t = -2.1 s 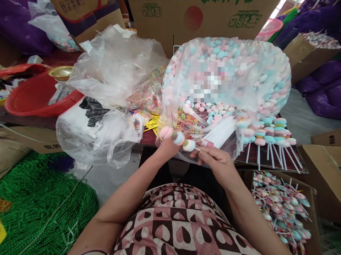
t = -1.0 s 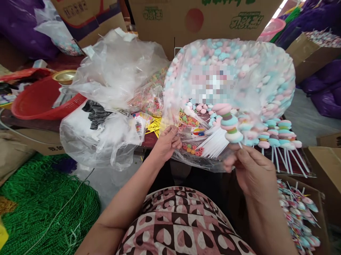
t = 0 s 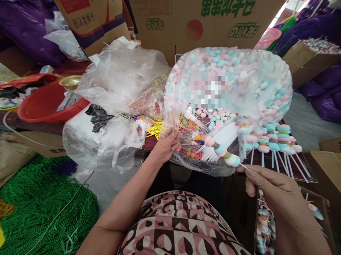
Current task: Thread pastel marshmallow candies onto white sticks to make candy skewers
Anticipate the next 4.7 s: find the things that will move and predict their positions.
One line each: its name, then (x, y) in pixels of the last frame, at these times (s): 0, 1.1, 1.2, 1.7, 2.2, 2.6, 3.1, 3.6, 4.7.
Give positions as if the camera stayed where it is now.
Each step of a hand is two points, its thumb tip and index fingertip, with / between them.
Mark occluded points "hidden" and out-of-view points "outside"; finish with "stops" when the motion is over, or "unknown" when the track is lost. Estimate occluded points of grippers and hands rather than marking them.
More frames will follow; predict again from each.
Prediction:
pastel marshmallow skewer: (222, 152) (204, 148) (202, 146) (198, 147) (195, 146) (193, 141) (194, 141) (193, 142) (192, 150)
clear printed candy wrapper: (191, 138) (191, 137) (190, 135) (187, 136) (184, 129) (182, 127) (184, 126) (184, 128) (186, 141)
left hand: (180, 130)/(174, 136) (178, 129)/(182, 124) (181, 130)/(184, 119) (197, 133)/(198, 132) (201, 136)/(199, 131) (206, 143)/(203, 137) (206, 146)/(207, 142) (205, 146)/(206, 143) (195, 136)/(197, 138)
right hand: (243, 170)/(235, 168) (224, 166)/(217, 163) (221, 165)/(214, 162) (215, 164)/(212, 162) (209, 164)/(203, 162) (207, 164)/(202, 162) (207, 165)/(202, 160) (208, 166)/(201, 165) (205, 169)/(197, 169)

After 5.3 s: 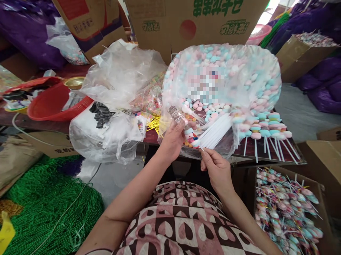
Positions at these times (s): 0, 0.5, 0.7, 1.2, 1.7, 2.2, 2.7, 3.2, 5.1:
pastel marshmallow skewer: (190, 135) (187, 135) (187, 136) (183, 134) (186, 130) (189, 130) (188, 126) (180, 125) (194, 133)
clear printed candy wrapper: (184, 126) (181, 128) (181, 128) (178, 126) (183, 124) (187, 127) (187, 125) (180, 125) (195, 133)
left hand: (189, 120)/(190, 120) (178, 114)/(182, 120) (182, 117)/(185, 122) (182, 118)/(181, 123) (195, 130)/(196, 129) (198, 135)/(201, 133) (196, 134)/(198, 141) (196, 139)/(193, 150) (185, 144)/(191, 143)
right hand: (202, 152)/(198, 149) (203, 151)/(196, 154) (199, 151)/(196, 158) (193, 153)/(190, 153) (196, 148)/(193, 153) (196, 146)/(193, 153) (199, 145)/(194, 144) (196, 141)/(191, 134) (187, 135)/(187, 131)

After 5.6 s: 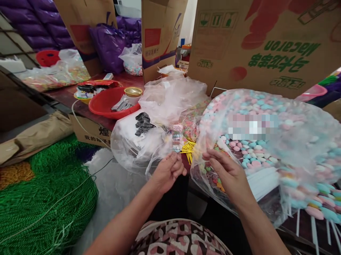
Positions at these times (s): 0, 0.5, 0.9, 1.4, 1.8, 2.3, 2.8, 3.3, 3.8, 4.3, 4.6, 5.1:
pastel marshmallow skewer: (177, 141) (166, 140) (172, 142) (185, 143) (193, 144) (220, 162) (215, 155) (223, 162) (217, 163) (242, 192) (289, 254) hidden
clear printed candy wrapper: (177, 139) (166, 138) (172, 140) (185, 140) (193, 143) (221, 160) (216, 152) (223, 160) (217, 161) (242, 192) (289, 254) hidden
gold twist tie: hidden hidden (191, 149) (188, 156) (191, 156) (211, 174) (208, 167) (216, 170) (214, 173) (238, 180) (284, 237) hidden
left hand: (182, 154)/(181, 161) (170, 149)/(171, 156) (175, 149)/(176, 156) (189, 153)/(186, 158) (192, 153)/(192, 162) (211, 172)/(207, 183) (210, 163)/(207, 174) (216, 166)/(230, 185) (211, 160)/(206, 182) (234, 199)/(249, 206) (236, 196)/(245, 194) (238, 187)/(247, 185)
right hand: (209, 158)/(205, 151) (191, 151)/(190, 154) (195, 148)/(192, 150) (192, 156)/(190, 160) (195, 158)/(194, 162) (211, 173)/(206, 167) (212, 168)/(210, 172) (230, 163)/(227, 167) (222, 172)/(219, 177) (254, 179)/(243, 183) (298, 235)/(282, 233) unknown

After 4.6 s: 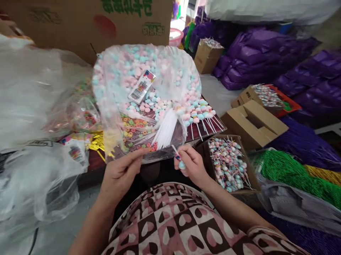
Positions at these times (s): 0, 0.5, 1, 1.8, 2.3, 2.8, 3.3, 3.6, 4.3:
clear printed candy wrapper: hidden hidden hidden (73, 159) (73, 159) (73, 159) (71, 158) (68, 162) (108, 152)
left hand: (140, 159)/(148, 152) (141, 151)/(143, 145) (142, 157)/(151, 153) (81, 149)/(75, 152) (64, 151)/(73, 153) (66, 152)/(70, 153) (63, 156)/(68, 151) (59, 150)/(68, 151) (118, 146)/(120, 137)

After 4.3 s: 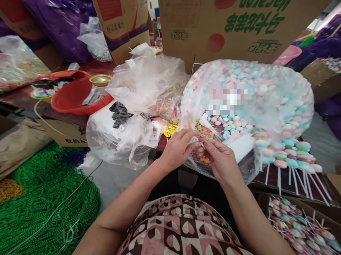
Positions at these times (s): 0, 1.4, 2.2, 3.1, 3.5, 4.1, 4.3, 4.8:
clear printed candy wrapper: (199, 145) (210, 154) (226, 153) (210, 139) (212, 145) (214, 155) (213, 152) (205, 141)
pink and blue marshmallow skewer: hidden hidden (299, 153) (252, 158) (238, 159) (228, 169) (223, 165) (214, 154)
left hand: (199, 143)/(200, 135) (204, 150)/(197, 155) (206, 140)/(199, 147) (194, 135)/(189, 144) (193, 138)/(188, 147) (202, 145)/(195, 151) (201, 139)/(199, 143) (209, 137)/(207, 130)
right hand: (204, 139)/(201, 140) (220, 153)/(219, 156) (313, 168)/(299, 166) (282, 179)/(276, 174) (265, 178)/(258, 172) (251, 182)/(246, 179) (245, 179)/(239, 176) (227, 173)/(222, 172)

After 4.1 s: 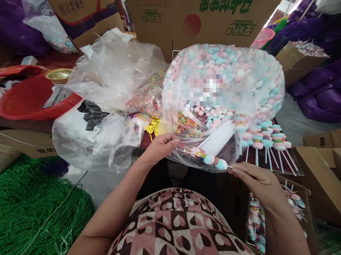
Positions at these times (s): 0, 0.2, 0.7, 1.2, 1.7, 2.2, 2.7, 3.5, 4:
clear printed candy wrapper: (191, 149) (188, 147) (178, 138) (172, 127) (169, 136) (171, 137) (170, 140) (173, 132) (170, 139)
pink and blue marshmallow skewer: (210, 159) (206, 156) (195, 147) (185, 147) (181, 146) (183, 146) (182, 149) (182, 146) (181, 151)
left hand: (181, 139)/(176, 146) (178, 134)/(178, 139) (184, 131)/(185, 124) (191, 136)/(190, 135) (174, 124)/(175, 121) (173, 128)/(178, 121) (163, 118)/(168, 121) (186, 131)/(182, 135) (165, 121)/(170, 123)
right hand: (230, 169)/(227, 166) (225, 167)/(221, 164) (209, 164)/(205, 163) (196, 163)/(192, 169) (196, 162)/(193, 158) (199, 161)/(194, 160) (200, 165)/(194, 168) (194, 163)/(190, 165) (198, 165)/(195, 164)

